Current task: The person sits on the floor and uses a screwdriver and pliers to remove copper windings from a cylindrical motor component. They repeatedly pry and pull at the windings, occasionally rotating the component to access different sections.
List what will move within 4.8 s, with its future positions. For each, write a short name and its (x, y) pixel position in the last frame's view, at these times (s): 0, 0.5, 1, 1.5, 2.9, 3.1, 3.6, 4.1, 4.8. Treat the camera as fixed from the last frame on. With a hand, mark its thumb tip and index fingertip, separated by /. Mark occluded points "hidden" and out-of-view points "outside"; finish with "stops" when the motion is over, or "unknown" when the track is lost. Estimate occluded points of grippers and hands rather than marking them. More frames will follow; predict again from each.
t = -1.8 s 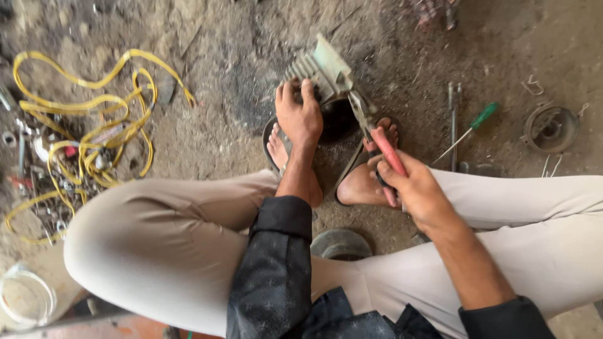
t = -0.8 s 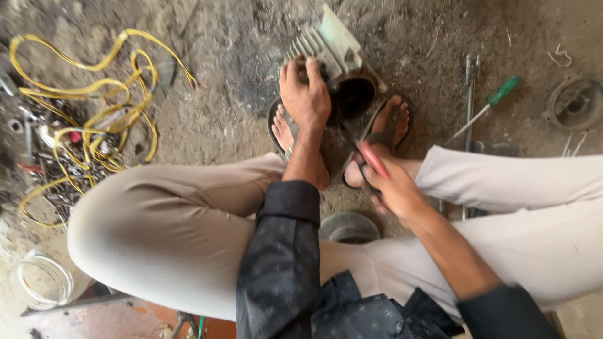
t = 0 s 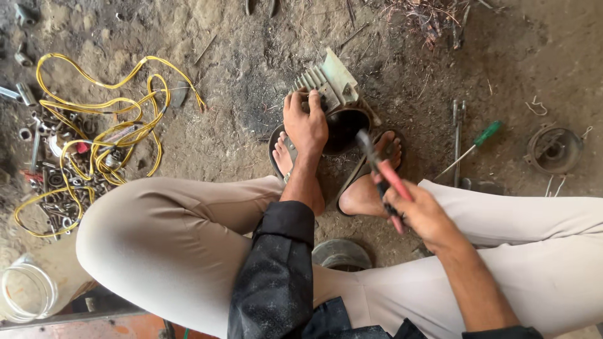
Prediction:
finned cylindrical motor housing: (334, 102) (334, 101) (336, 104) (335, 101) (326, 103) (325, 104) (326, 105) (326, 106) (321, 99)
red-handled pliers: (383, 175) (363, 175) (366, 176) (371, 194) (383, 128) (378, 143) (401, 126) (432, 118) (419, 131)
green-handled screwdriver: (471, 148) (471, 148) (471, 148) (471, 148) (471, 148) (471, 148) (471, 148) (471, 148) (456, 111)
right hand: (388, 194)/(378, 190) (368, 177)/(364, 185) (368, 173)/(359, 179) (377, 198)/(362, 191) (387, 150)/(378, 144) (374, 160)/(371, 146) (389, 148)/(393, 134) (423, 124)/(432, 115) (457, 89)/(483, 88)

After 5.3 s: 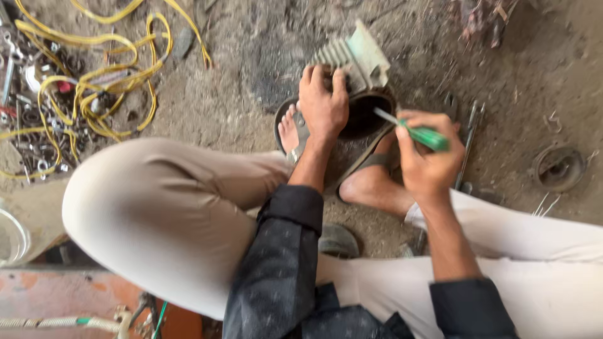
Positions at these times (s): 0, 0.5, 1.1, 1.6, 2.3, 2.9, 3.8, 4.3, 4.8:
finned cylindrical motor housing: (356, 83) (355, 83) (351, 85) (355, 89) (352, 84) (352, 93) (363, 101) (358, 110) (346, 82)
green-handled screwdriver: (407, 127) (377, 126) (373, 124) (378, 157) (352, 133) (358, 162) (375, 125) (368, 98) (372, 76)
left hand: (338, 71)/(330, 71) (341, 76)/(333, 77) (339, 75)/(330, 76) (341, 74)/(334, 72) (336, 72)/(331, 72) (336, 78)/(332, 79) (346, 79)/(339, 76) (361, 81)/(355, 69) (371, 101)/(366, 71)
right hand: (400, 124)/(411, 125) (379, 126)/(384, 123) (365, 108)/(365, 125) (382, 134)/(377, 152) (343, 113)/(351, 109) (344, 144)/(347, 157) (382, 105)/(401, 109) (361, 73)/(378, 80) (357, 65)/(366, 66)

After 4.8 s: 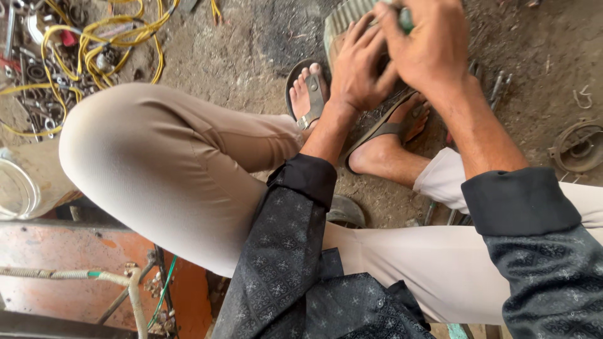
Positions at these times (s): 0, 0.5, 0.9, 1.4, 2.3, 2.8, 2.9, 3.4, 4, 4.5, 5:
finned cylindrical motor housing: (367, 38) (368, 58) (376, 30) (371, 54) (376, 48) (375, 50) (374, 48) (376, 54) (378, 50) (373, 56) (375, 53)
green-handled screwdriver: (402, 21) hidden hidden hidden (450, 106) (423, 97) (419, 101) (496, 78) (548, 118) stops
left hand: (393, 60)/(390, 25) (383, 59)/(388, 41) (385, 72)/(382, 33) (376, 78)/(384, 28) (367, 57)/(387, 18) (367, 54)/(386, 18) (368, 52)/(387, 16) (364, 57)/(387, 21) (367, 54)/(387, 17) (358, 61)/(376, 22) (356, 56)/(377, 16)
right hand: (383, 14)/(393, 17) outside (345, 30)/(372, 34) (384, 41)/(399, 36) (463, 107)/(471, 97) (435, 104)/(445, 91) (429, 107)/(439, 97) (525, 68)/(526, 68) (375, 173)/(373, 172) (316, 180)/(316, 178) (348, 160)/(349, 156)

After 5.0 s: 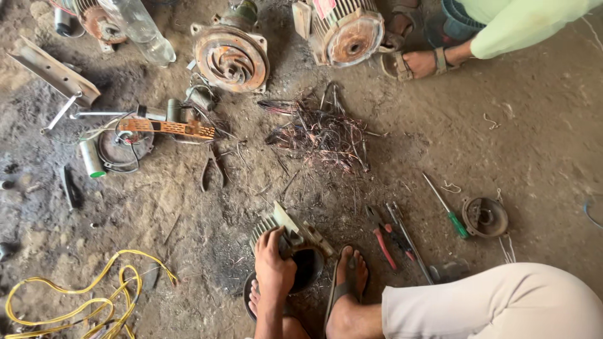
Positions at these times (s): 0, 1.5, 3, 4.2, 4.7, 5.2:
finned cylindrical motor housing: (293, 250) (290, 241) (291, 241) (294, 242) (277, 250) (286, 252)
small flat wire brush: hidden (319, 265) (330, 274) hidden hidden hidden
left hand: (282, 259)/(280, 229) (295, 251)/(288, 224) (290, 246)/(287, 220) (290, 258)/(266, 225) (261, 260)/(253, 236) (266, 249)/(265, 222)
right hand: (336, 335)/(335, 329) (315, 266)/(317, 262) (338, 277)/(327, 263) (320, 263)/(330, 235) (294, 283)/(310, 251) (301, 287)/(317, 265)

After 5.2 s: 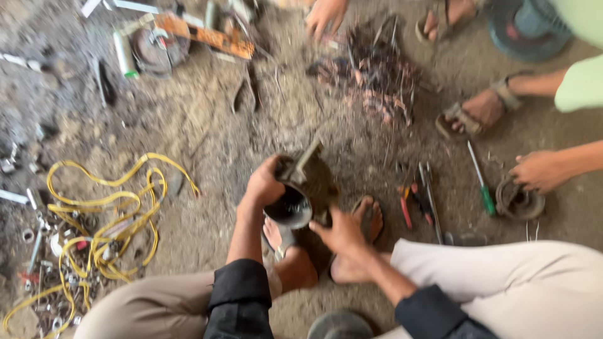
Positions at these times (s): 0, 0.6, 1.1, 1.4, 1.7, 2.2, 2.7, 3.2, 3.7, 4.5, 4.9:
finned cylindrical motor housing: (301, 190) (326, 179) (320, 180) (312, 179) (313, 192) (318, 190) stops
green-handled screwdriver: (481, 181) (481, 181) (481, 181) (481, 181) (481, 181) (481, 181) (481, 181) (481, 181) (479, 178) (386, 232) (307, 204)
small flat wire brush: hidden (339, 212) (335, 215) (360, 203) (385, 192) (425, 174) (405, 179) (480, 170) (455, 168) (400, 163) (409, 168)
left hand: (283, 182)/(286, 157) (327, 158)/(338, 143) (302, 178)/(281, 163) (293, 191)/(281, 170) (301, 211)/(279, 198) (306, 193)/(281, 189) (308, 195)/(288, 186) (307, 195)/(286, 186) (308, 199)/(286, 187) (404, 233)/(393, 202) (330, 190)/(328, 189)
right hand: (310, 225)/(330, 209) (328, 210)/(334, 218) (325, 216)/(343, 220) (327, 222)/(339, 219) (347, 219)/(357, 206) (413, 180)/(434, 184) (398, 193)/(415, 180) (486, 180)/(496, 171) (473, 172)/(489, 171) (402, 174)/(404, 183) (397, 178)/(403, 192)

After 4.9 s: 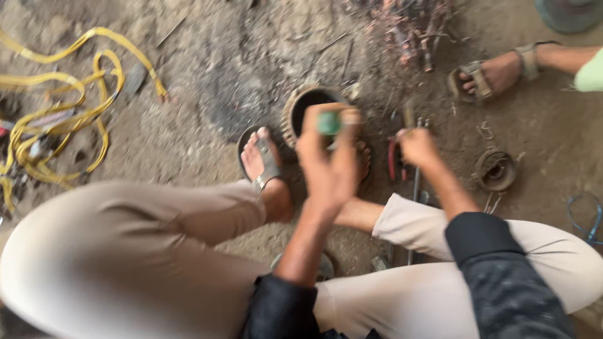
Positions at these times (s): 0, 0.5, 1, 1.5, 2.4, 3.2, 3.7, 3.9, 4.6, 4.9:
red-handled pliers: (397, 151) (411, 153) (427, 156) (455, 106) hidden hidden (505, 107) (506, 101) (505, 96) (514, 86)
green-handled screwdriver: (328, 127) (401, 125) (392, 74) (379, 78) (369, 78) (401, 78) (378, 81) (377, 82) (369, 78) (367, 76)
left hand: (352, 118)/(348, 117) (443, 142)/(434, 120) (439, 76)/(436, 40) (424, 74)/(413, 50) (411, 71)/(401, 46) (451, 82)/(440, 42) (424, 77)/(412, 52) (422, 78)/(409, 54) (411, 73)/(401, 51) (410, 68)/(397, 46)
right hand: (394, 126)/(395, 142) (387, 138)/(396, 150) (410, 116)/(408, 131) (442, 99)/(438, 101) (483, 75)/(477, 79) (493, 109)/(482, 86) (462, 128)/(487, 95) (464, 124)/(488, 89) (464, 126)/(488, 88) (473, 105)/(486, 72)

